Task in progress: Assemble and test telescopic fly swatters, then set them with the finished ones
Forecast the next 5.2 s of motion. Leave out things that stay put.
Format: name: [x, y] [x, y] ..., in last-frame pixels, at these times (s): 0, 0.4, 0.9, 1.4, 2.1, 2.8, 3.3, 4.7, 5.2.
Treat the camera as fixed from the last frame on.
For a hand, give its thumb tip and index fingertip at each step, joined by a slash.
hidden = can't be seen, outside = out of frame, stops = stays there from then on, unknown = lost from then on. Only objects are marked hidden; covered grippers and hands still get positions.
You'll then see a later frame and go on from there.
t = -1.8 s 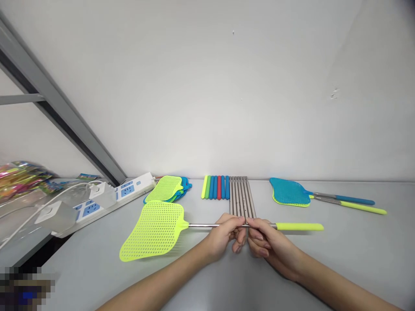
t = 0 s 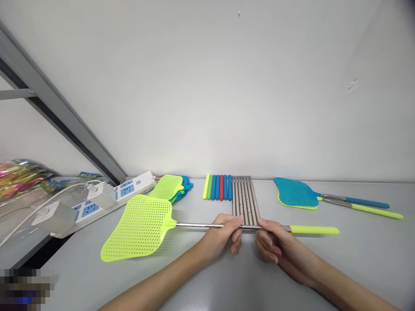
neon yellow telescopic fly swatter: [211, 225] [211, 235] [208, 240] [208, 239] [208, 238] [208, 240] [208, 240] [209, 232] [210, 232]
left hand: [243, 217]/[233, 241] [253, 226]/[243, 255] [251, 229]/[255, 268] [249, 234]/[261, 265] [248, 234]/[248, 254] [249, 222]/[260, 260] [260, 232]/[258, 255] [249, 220]/[257, 255] [249, 222]/[258, 255]
right hand: [260, 217]/[275, 246] [257, 224]/[260, 262] [258, 223]/[266, 267] [256, 225]/[265, 266] [253, 228]/[263, 262] [258, 220]/[264, 261] [257, 219]/[262, 258] [259, 217]/[263, 256] [260, 216]/[265, 255]

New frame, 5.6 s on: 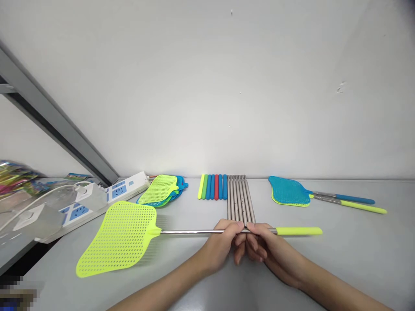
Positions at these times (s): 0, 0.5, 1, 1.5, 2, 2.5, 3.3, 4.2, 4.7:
neon yellow telescopic fly swatter: [204, 232] [205, 232] [206, 230] [208, 223] [209, 221] [210, 217] [210, 221] [207, 226] [205, 227]
left hand: [243, 221]/[239, 248] [241, 220]/[232, 245] [240, 218]/[227, 242] [237, 213]/[223, 237] [241, 212]/[231, 234] [250, 227]/[237, 236] [236, 212]/[240, 241] [237, 216]/[237, 244] [231, 213]/[243, 242]
right hand: [252, 220]/[262, 252] [250, 222]/[268, 245] [255, 220]/[275, 240] [258, 216]/[274, 235] [258, 214]/[270, 236] [260, 213]/[268, 238] [259, 211]/[267, 238] [260, 213]/[261, 246] [258, 213]/[261, 246]

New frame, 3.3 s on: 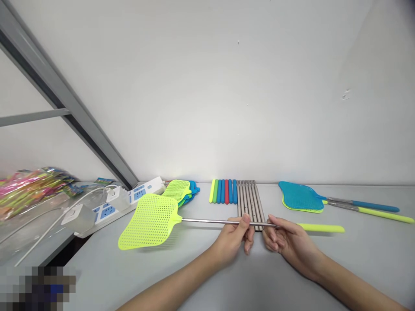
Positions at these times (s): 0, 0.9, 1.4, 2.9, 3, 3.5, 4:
neon yellow telescopic fly swatter: [222, 222] [219, 227] [218, 227] [213, 230] [213, 230] [214, 231] [211, 235]
left hand: [246, 214]/[251, 242] [247, 218]/[248, 246] [241, 215]/[254, 243] [256, 224]/[267, 254] [257, 221]/[264, 251] [253, 220]/[256, 236] [252, 222]/[256, 234]
right hand: [269, 214]/[278, 240] [269, 215]/[271, 248] [268, 216]/[271, 247] [265, 219]/[272, 251] [265, 218]/[267, 248] [262, 224]/[257, 239] [261, 226]/[258, 241]

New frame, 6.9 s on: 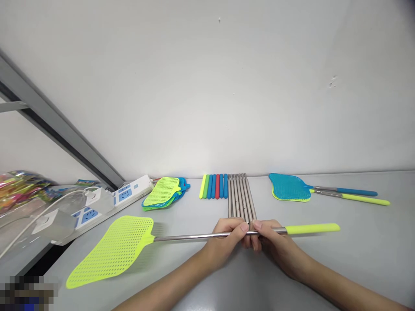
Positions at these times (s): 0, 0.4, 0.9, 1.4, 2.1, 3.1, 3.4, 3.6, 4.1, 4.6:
neon yellow telescopic fly swatter: [206, 236] [204, 234] [208, 234] [210, 232] [193, 222] [191, 209] [195, 207] [195, 206] [196, 204] [190, 218]
left hand: [248, 223]/[251, 249] [231, 213]/[250, 248] [239, 218]/[254, 253] [242, 220]/[244, 255] [239, 217]/[228, 236] [223, 202]/[211, 220] [220, 200]/[206, 217] [221, 199]/[206, 216] [221, 193]/[209, 216] [242, 212]/[234, 240]
right hand: [254, 222]/[260, 251] [252, 221]/[261, 252] [253, 221]/[265, 251] [252, 221]/[264, 252] [261, 220]/[284, 234] [272, 207]/[294, 220] [275, 203]/[303, 219] [277, 200]/[303, 215] [278, 188]/[298, 210] [258, 210]/[272, 239]

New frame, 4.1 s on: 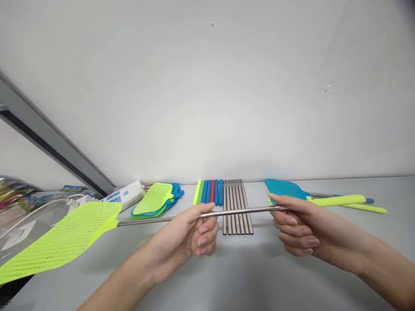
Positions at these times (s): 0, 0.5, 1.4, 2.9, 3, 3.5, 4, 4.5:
neon yellow telescopic fly swatter: [187, 217] [180, 233] [173, 246] [175, 227] [177, 225] [175, 230] [162, 256] [164, 257]
left hand: [215, 204]/[200, 232] [236, 225]/[227, 259] [244, 232]/[238, 275] [220, 220]/[206, 248] [220, 218]/[205, 245] [227, 220]/[221, 253] [246, 233]/[244, 278] [247, 232]/[261, 282]
right hand: [274, 198]/[296, 224] [254, 223]/[268, 258] [252, 235]/[274, 263] [266, 220]/[291, 245] [266, 218]/[290, 242] [264, 219]/[287, 249] [254, 236]/[274, 279] [250, 237]/[270, 282]

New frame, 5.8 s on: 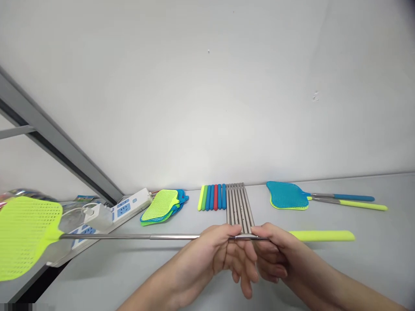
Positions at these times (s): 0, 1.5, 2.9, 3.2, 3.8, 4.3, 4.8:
neon yellow telescopic fly swatter: [169, 237] [175, 226] [176, 226] [180, 225] [177, 224] [168, 239] [170, 244]
left hand: [237, 224]/[257, 264] [216, 218]/[210, 248] [224, 214]/[213, 248] [228, 216]/[216, 246] [234, 224]/[226, 252] [243, 228]/[229, 258] [242, 227]/[241, 265]
right hand: [254, 228]/[275, 251] [261, 219]/[289, 239] [258, 214]/[274, 246] [258, 217]/[275, 249] [258, 215]/[277, 249] [251, 224]/[267, 260] [249, 229]/[263, 268]

